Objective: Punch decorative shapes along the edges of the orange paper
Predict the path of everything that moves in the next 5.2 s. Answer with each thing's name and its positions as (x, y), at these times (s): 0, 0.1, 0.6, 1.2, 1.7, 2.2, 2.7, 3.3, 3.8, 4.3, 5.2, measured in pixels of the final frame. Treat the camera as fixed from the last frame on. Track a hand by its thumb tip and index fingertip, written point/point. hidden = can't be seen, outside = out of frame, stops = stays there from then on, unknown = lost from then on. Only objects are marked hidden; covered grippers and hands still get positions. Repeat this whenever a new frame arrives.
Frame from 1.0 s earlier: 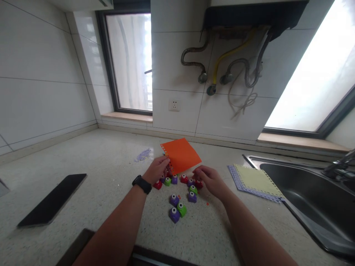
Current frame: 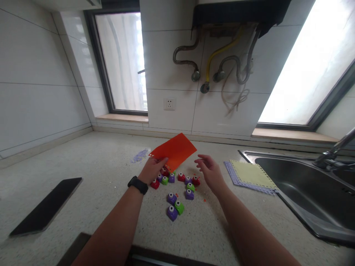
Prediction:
orange paper sheet: (174, 151) (171, 150) (165, 142) (164, 145) (170, 150) stops
purple craft punch: (172, 178) (172, 178) (171, 172) (180, 175) (191, 167) (189, 171) stops
left hand: (169, 159)/(169, 163) (166, 156)/(167, 159) (165, 154)/(166, 155) (170, 158)/(169, 158) (176, 163)/(175, 163) (177, 165)/(176, 166) stops
right hand: (198, 161)/(196, 158) (195, 163)/(193, 162) (170, 183)/(172, 177) (180, 177)/(180, 174) (194, 165)/(194, 166) (190, 171)/(187, 170) stops

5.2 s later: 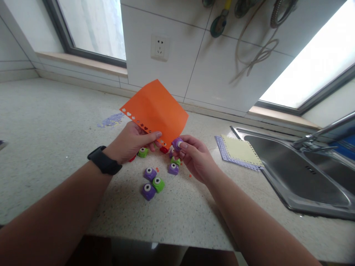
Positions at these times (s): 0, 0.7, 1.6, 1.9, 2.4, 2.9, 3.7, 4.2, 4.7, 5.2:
purple craft punch: (177, 144) (173, 147) (172, 148) (171, 149) (171, 149) (172, 149) (172, 149) (172, 148) (173, 148) (182, 142)
right hand: (178, 143)/(176, 142) (173, 147)/(170, 147) (173, 147)/(170, 148) (172, 148)/(170, 149) (171, 148)/(170, 149) (171, 147)/(171, 149) (171, 147)/(172, 150) (171, 147)/(171, 149) (171, 146)/(172, 150) (183, 139)/(179, 140)

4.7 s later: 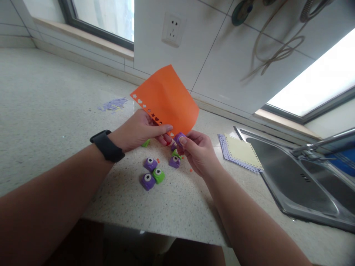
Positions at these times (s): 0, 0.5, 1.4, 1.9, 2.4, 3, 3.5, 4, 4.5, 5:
orange paper sheet: (166, 100) (168, 97) (177, 103) (177, 106) (177, 105) (182, 109) (182, 109) (184, 108) (185, 108) (179, 109)
purple craft punch: (180, 140) (189, 135) (169, 147) (162, 152) stops
left hand: (175, 129)/(173, 129) (169, 122)/(168, 121) (159, 113)/(164, 106) (160, 114)/(166, 106) (158, 115)/(166, 106) (158, 116)/(168, 107) (157, 109)/(164, 106) (158, 113)/(165, 106) (161, 120)/(170, 118) (167, 132)/(166, 138)
right hand: (178, 138)/(178, 142) (190, 132)/(185, 133) (167, 147)/(166, 145) (164, 147)/(164, 153) (196, 133)/(189, 134) (195, 126)/(191, 133) (195, 126)/(191, 133) (196, 126)/(193, 132) (198, 126)/(194, 133) (195, 128)/(191, 133)

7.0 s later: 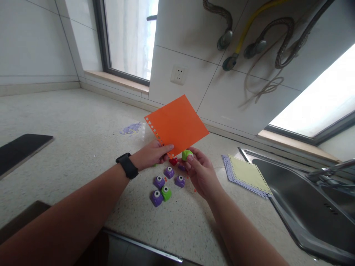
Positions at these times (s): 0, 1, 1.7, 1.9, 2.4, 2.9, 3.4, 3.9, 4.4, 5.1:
green craft punch: (187, 155) (185, 156) (180, 159) (180, 159) (180, 160) (180, 160) (179, 160) (180, 160) (181, 163) (184, 160)
left hand: (176, 147)/(171, 153) (178, 150)/(171, 164) (177, 151)/(168, 164) (178, 151)/(168, 164) (178, 152)/(168, 165) (179, 152)/(168, 165) (178, 152)/(169, 165) (179, 152)/(170, 165) stops
right hand: (188, 155)/(187, 149) (184, 156)/(180, 156) (181, 157)/(179, 158) (180, 157)/(178, 158) (179, 157)/(177, 160) (179, 157)/(178, 162) (179, 157)/(177, 161) (179, 156)/(177, 159) (177, 159)/(177, 159) (183, 156)/(183, 158)

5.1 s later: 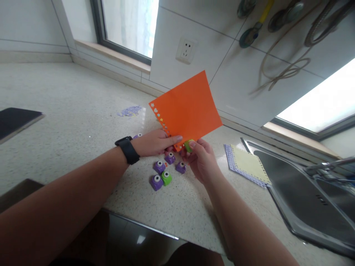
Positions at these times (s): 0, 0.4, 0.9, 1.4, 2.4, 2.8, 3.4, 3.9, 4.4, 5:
orange paper sheet: (186, 108) (179, 105) (182, 111) (183, 114) (186, 121) (186, 117) (180, 113) (168, 99) (177, 107) (172, 108)
green craft punch: (189, 146) (192, 144) (181, 152) (178, 159) stops
red craft punch: (176, 147) (176, 147) (176, 147) (176, 147) (176, 147) (176, 147) (176, 147) (175, 146) (200, 132) (252, 128)
left hand: (183, 138)/(174, 151) (180, 134)/(175, 145) (173, 127)/(179, 123) (168, 131)/(180, 121) (174, 129)/(181, 123) (177, 129)/(182, 125) (177, 129)/(176, 130) (169, 117)/(170, 112) (175, 123)/(174, 122) (176, 127)/(169, 134)
right hand: (188, 141)/(187, 144) (193, 139)/(190, 145) (179, 152)/(178, 150) (180, 151)/(179, 155) (198, 137)/(199, 135) (199, 137)/(199, 136) (201, 139)/(199, 139) (177, 146)/(177, 144) (196, 133)/(198, 134) (227, 136)/(238, 128)

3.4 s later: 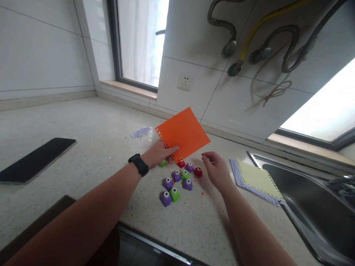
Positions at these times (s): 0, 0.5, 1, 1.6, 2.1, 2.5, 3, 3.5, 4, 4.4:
orange paper sheet: (183, 134) (172, 124) (180, 130) (176, 132) (174, 137) (176, 136) (179, 135) (185, 133) (187, 136) (187, 135)
red craft punch: (181, 163) (180, 163) (200, 152) (237, 149) (262, 152) (256, 154) (233, 154) (205, 155) (192, 159) (190, 161)
left hand: (181, 149)/(180, 149) (174, 138)/(174, 134) (179, 144)/(178, 142) (180, 147)/(175, 153) (182, 149)/(177, 151) unknown
right hand: (204, 156)/(202, 156) (182, 163)/(182, 161) (197, 152)/(200, 151) (222, 154)/(231, 146) (222, 163)/(241, 151) (220, 163)/(235, 152) (211, 160)/(218, 152) (200, 156)/(196, 156) (191, 158)/(187, 161) (189, 158)/(186, 163)

